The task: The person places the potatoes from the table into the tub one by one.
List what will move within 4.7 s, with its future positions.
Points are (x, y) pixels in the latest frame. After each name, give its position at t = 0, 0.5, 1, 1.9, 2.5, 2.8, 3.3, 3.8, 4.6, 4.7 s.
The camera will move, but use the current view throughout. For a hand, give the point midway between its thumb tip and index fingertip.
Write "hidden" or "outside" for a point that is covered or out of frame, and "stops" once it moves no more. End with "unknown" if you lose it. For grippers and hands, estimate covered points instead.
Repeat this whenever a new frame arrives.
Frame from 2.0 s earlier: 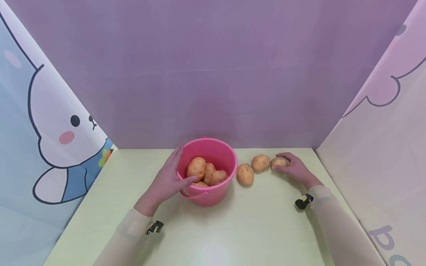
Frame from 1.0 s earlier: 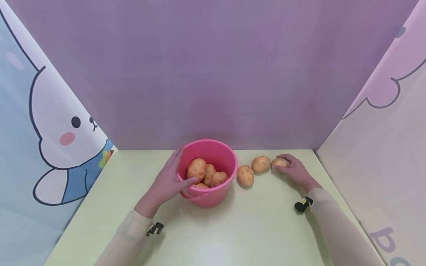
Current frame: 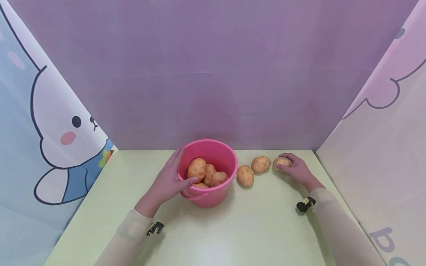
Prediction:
light brown potato: (283, 163) (284, 162) (284, 160) (278, 158) (272, 155) (270, 154) (267, 152) (262, 150) (252, 147) (251, 147)
right hand: (277, 161) (277, 159) (278, 158) (272, 155) (265, 153) (262, 153) (259, 151) (254, 150) (244, 148) (242, 148)

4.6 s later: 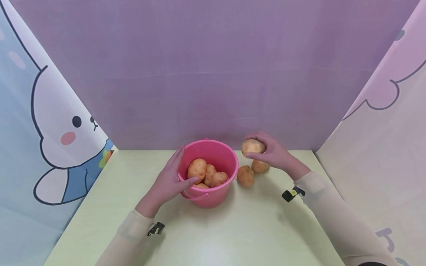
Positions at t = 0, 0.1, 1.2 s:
light brown potato: (253, 148) (252, 147) (236, 150)
right hand: (244, 148) (243, 148) (226, 153)

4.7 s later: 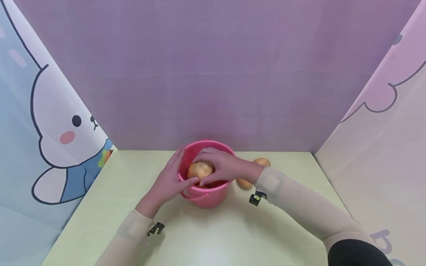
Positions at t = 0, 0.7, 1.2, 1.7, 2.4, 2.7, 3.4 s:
light brown potato: (204, 171) (209, 183) stops
right hand: (195, 176) (193, 177) (196, 175) (209, 164) (239, 159) (249, 162) (260, 165)

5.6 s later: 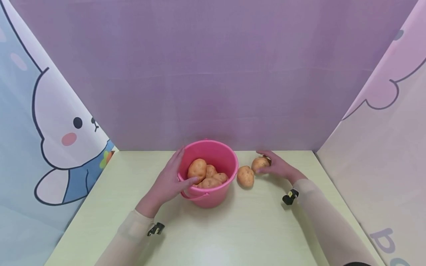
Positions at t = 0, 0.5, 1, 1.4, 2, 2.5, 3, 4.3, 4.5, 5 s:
light brown potato: (261, 165) (260, 165) (261, 165) (261, 164) (261, 164) (263, 160) (264, 158) (261, 153) (261, 152) (259, 150)
right hand: (256, 161) (254, 164) (254, 165) (254, 165) (254, 164) (257, 160) (258, 159) (255, 154) (254, 153) (252, 151)

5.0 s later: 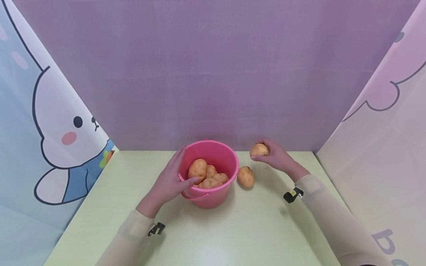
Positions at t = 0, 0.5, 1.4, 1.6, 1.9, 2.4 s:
light brown potato: (260, 151) (259, 148) (254, 145) (252, 144) (249, 143) (245, 143)
right hand: (252, 152) (252, 149) (246, 145) (245, 145) (241, 145) (237, 144)

